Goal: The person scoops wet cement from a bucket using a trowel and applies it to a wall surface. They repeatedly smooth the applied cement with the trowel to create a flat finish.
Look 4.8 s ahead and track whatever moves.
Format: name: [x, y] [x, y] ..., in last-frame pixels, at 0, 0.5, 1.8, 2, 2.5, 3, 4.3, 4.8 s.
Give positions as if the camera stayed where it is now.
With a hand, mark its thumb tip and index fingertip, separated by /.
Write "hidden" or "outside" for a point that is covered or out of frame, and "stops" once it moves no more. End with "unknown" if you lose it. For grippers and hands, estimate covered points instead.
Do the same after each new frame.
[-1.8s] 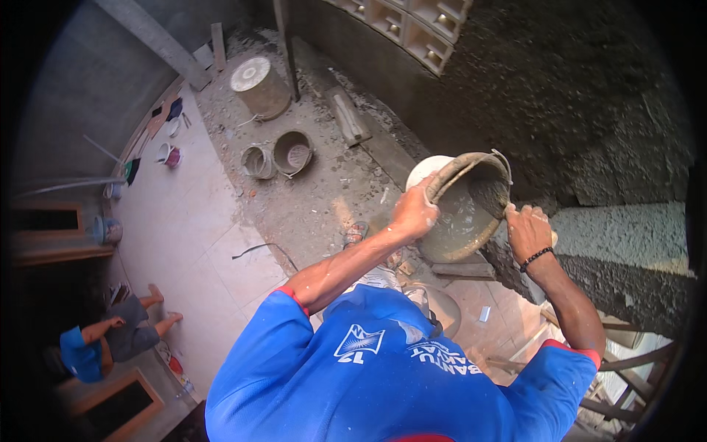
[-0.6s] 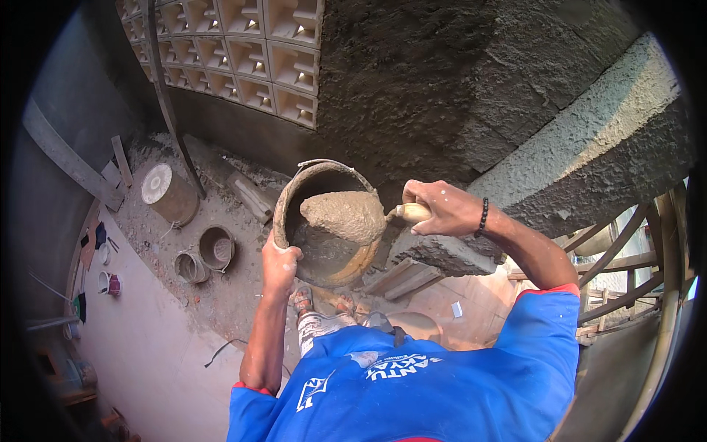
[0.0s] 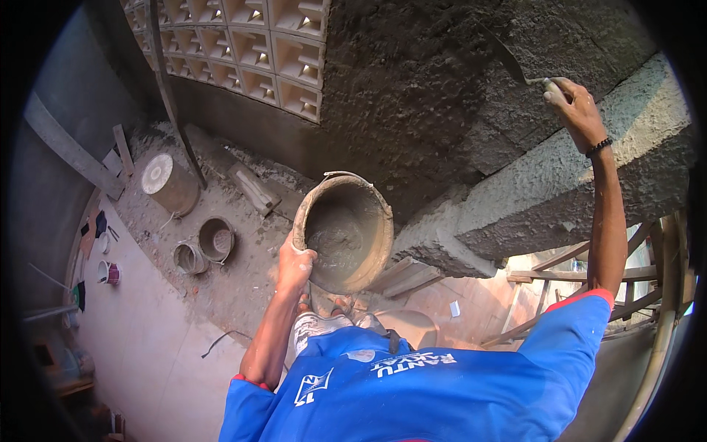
white cement bucket with wire handle: [342, 233] [363, 215] [325, 209] [329, 210] [346, 190] [316, 169] [323, 162] [303, 138]
wooden-handled trowel: [521, 75] [405, 204] [479, 29] [475, 53] [379, 193] [339, 189] [365, 147] [324, 169]
left hand: [314, 256]/[311, 226] [330, 232]/[329, 195] [294, 230]/[293, 197] [297, 229]/[296, 196] [308, 201]/[309, 167] [277, 181]/[285, 149] [287, 173]/[289, 144] [268, 146]/[275, 121]
right hand: [544, 99]/[544, 90] [418, 215]/[418, 209] [499, 47]/[504, 41] [506, 76]/[504, 61] [395, 205]/[393, 197] [373, 206]/[372, 185] [384, 151]/[386, 148] [353, 182]/[356, 166]

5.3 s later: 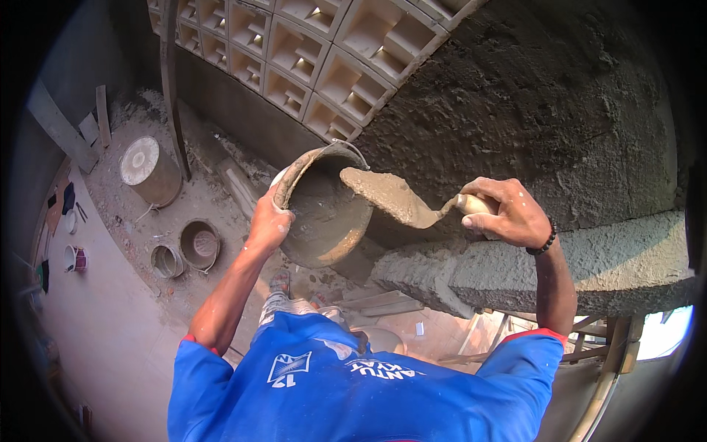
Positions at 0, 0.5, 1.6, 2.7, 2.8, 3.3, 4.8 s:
white cement bucket with wire handle: [323, 206] [307, 218] [287, 225] [244, 236] [249, 234] [337, 217] [340, 227]
wooden-handled trowel: [418, 207] [538, 104] [475, 150] [352, 232] [346, 231] [353, 228] [582, 83]
left hand: [291, 218]/[294, 180] [277, 228]/[275, 196] [257, 244]/[255, 210] [220, 262]/[211, 234] [225, 260]/[216, 231] [301, 226]/[302, 184] [305, 248]/[303, 209]
right hand: [464, 223]/[467, 198] [556, 137]/[558, 126] [488, 162]/[486, 172] [389, 248]/[386, 234] [385, 245]/[381, 231] [368, 237]/[368, 226] [598, 119]/[591, 113]

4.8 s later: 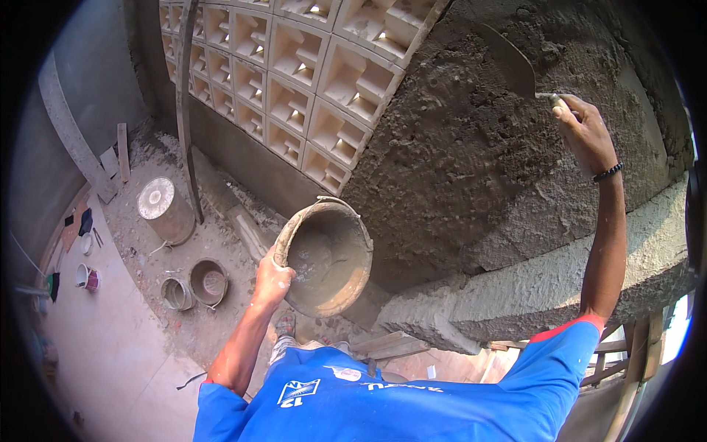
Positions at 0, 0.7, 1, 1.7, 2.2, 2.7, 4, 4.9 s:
white cement bucket with wire handle: [324, 257] [403, 263] [408, 271] [395, 260] [359, 290] [358, 331] [381, 314] [394, 326]
wooden-handled trowel: [528, 82] [413, 263] [393, 282] [486, 246] [583, 112] [419, 328] [495, 300] [449, 318]
left hand: [291, 275]/[291, 242] [369, 267]/[377, 230] [379, 272]/[388, 236] [355, 277]/[354, 241] [326, 307]/[323, 277] [326, 335]/[327, 304] [343, 333]/[338, 291] [367, 333]/[368, 297]
right hand: [550, 111]/[546, 110] [432, 275]/[433, 269] [411, 298]/[412, 281] [527, 274]/[529, 245] [595, 144]/[591, 135] [436, 332]/[438, 326] [528, 325]/[536, 296] [482, 319]/[476, 310]

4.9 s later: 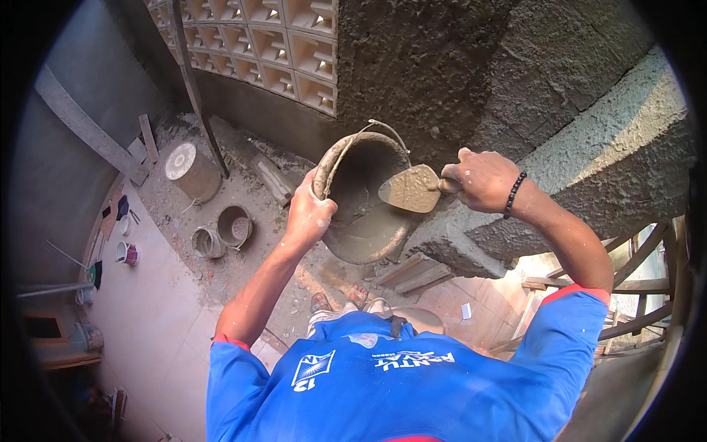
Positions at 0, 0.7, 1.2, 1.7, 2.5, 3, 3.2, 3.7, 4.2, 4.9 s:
white cement bucket with wire handle: [363, 198] [376, 192] [354, 166] [346, 176] [341, 193] [306, 196] [299, 203] [319, 211] [314, 203] [298, 189]
wooden-handled trowel: [426, 187] [374, 225] [398, 141] outside [379, 221] [317, 192] [329, 182] [347, 190] [366, 169] [324, 222]
left hand: [332, 203]/[331, 166] [351, 205]/[351, 155] [312, 186]/[308, 145] [308, 197]/[302, 163] [313, 224]/[300, 190] [270, 224]/[264, 185] [260, 228]/[256, 191] [282, 233]/[283, 195] [281, 225]/[279, 186] [269, 214]/[261, 175]
right hand: [467, 187]/[460, 178] [396, 230]/[391, 211] [447, 174]/[446, 142] outside [383, 237]/[386, 234] [342, 226]/[331, 211] [356, 214]/[344, 199] [361, 221]/[360, 213] [372, 199]/[378, 186] [332, 230]/[334, 210]

